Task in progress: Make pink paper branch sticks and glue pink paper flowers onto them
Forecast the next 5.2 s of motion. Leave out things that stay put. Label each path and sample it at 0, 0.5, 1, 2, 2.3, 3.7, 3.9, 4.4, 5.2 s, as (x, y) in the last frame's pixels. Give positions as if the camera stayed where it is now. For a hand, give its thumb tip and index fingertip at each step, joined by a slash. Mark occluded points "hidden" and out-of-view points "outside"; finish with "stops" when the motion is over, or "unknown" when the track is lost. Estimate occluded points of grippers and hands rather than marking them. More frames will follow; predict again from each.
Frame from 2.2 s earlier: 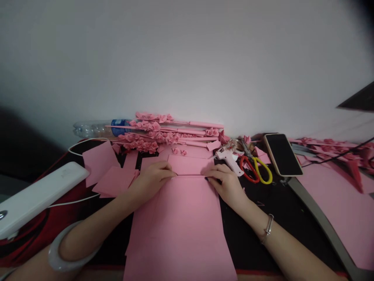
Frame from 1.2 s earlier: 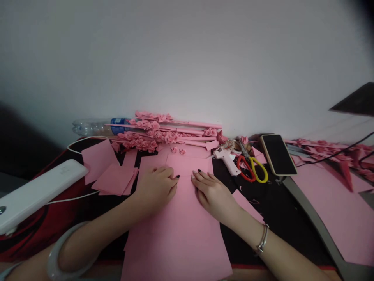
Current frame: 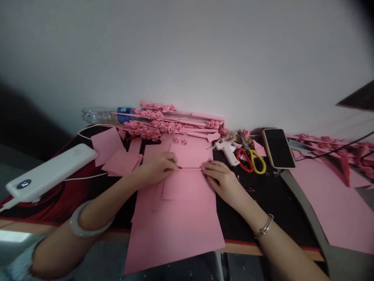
left hand: (175, 169)/(178, 175) (181, 177)/(183, 179) (175, 168)/(173, 174) (180, 176)/(181, 179) (172, 171)/(170, 177) (180, 178)/(182, 181) (176, 172)/(168, 180) (174, 169)/(171, 172) (172, 169)/(176, 174)
right hand: (208, 175)/(198, 171) (197, 183)/(190, 172) (210, 172)/(207, 176) (196, 184)/(190, 173) (210, 181)/(205, 182) (191, 187)/(187, 174) (200, 182)/(195, 178) (207, 178)/(205, 179) (208, 176)/(206, 184)

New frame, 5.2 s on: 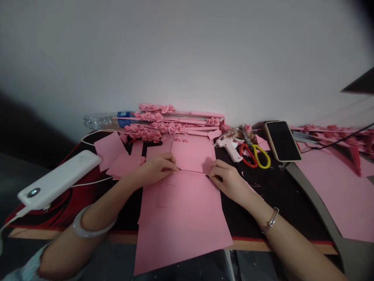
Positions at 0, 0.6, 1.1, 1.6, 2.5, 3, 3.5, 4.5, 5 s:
small pink paper sheet for a stick: (192, 161) (191, 159) (192, 162) (192, 164) (192, 164) (192, 165) (195, 171) (196, 173) (194, 176)
left hand: (175, 169)/(179, 174) (184, 180)/(186, 184) (174, 172)/(174, 176) (174, 169)/(174, 174) (178, 176)/(178, 182) (176, 172)/(178, 176) (184, 179)/(186, 186) (183, 181)/(183, 186) (183, 181)/(187, 183)
right hand: (211, 174)/(210, 182) (198, 186)/(190, 176) (212, 178)/(208, 182) (213, 179)/(211, 179) (208, 182)/(203, 186) (214, 178)/(212, 181) (213, 176)/(208, 183) (211, 176)/(205, 178) (212, 175)/(205, 177)

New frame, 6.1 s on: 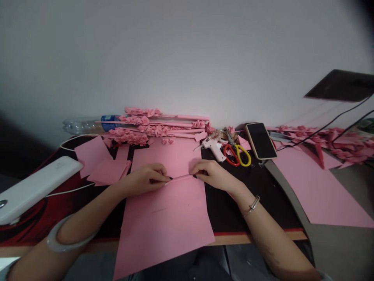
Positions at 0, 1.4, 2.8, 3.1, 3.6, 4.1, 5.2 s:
small pink paper sheet for a stick: (181, 178) (175, 170) (173, 174) stops
white hot glue gun: (213, 148) (228, 139) (201, 169) (201, 168) stops
left hand: (167, 183)/(172, 184) (165, 180)/(176, 176) (169, 183)/(178, 170) stops
right hand: (197, 174)/(192, 178) (227, 148)/(221, 149) (196, 177)/(197, 183) (197, 176)/(199, 183) (198, 173)/(199, 181) (197, 169)/(200, 178) (198, 172)/(201, 181)

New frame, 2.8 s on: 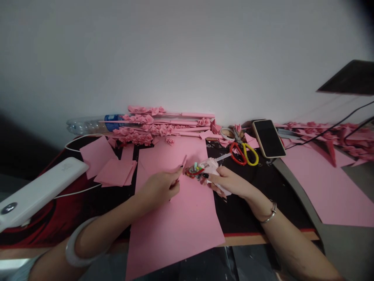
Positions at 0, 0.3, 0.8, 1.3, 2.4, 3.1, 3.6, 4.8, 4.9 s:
white hot glue gun: (209, 169) (209, 167) (210, 165) (211, 163) (211, 165) (206, 173) (205, 176) (200, 188) (200, 188)
right hand: (205, 177)/(205, 183) (205, 176)/(207, 184) (205, 173)/(207, 181) (205, 169)/(208, 178) (206, 172)/(209, 181) (205, 183)/(210, 191) (204, 188)/(213, 196) (203, 200)/(218, 212) (202, 200)/(215, 211)

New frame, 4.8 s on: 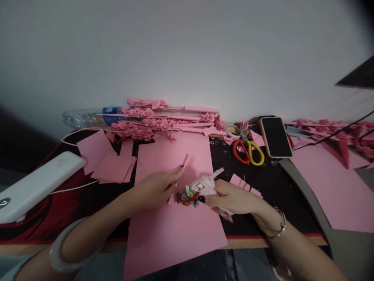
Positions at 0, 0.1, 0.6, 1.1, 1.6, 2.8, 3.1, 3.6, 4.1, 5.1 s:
white hot glue gun: (202, 188) (202, 188) (202, 188) (204, 183) (206, 178) (206, 178) (208, 174) (211, 169) (213, 166) (213, 165)
right hand: (205, 201)/(221, 214) (204, 201)/(217, 213) (203, 201)/(218, 213) (207, 197)/(220, 208) (204, 188)/(218, 201) (206, 191)/(214, 200) (207, 186)/(214, 195) (209, 178)/(211, 186) (209, 175)/(212, 183) (209, 174)/(213, 184)

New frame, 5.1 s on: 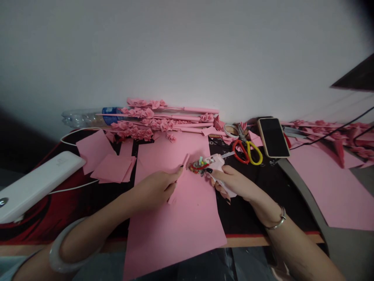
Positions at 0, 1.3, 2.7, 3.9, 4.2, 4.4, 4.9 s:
white hot glue gun: (213, 164) (216, 159) (205, 184) (204, 183) (204, 183) (202, 184) (204, 178)
right hand: (209, 173)/(213, 183) (209, 164)/(213, 176) (206, 196)/(221, 206) (204, 196)/(218, 206) (206, 196)/(220, 206) (204, 196)/(218, 206) (204, 190)/(215, 199)

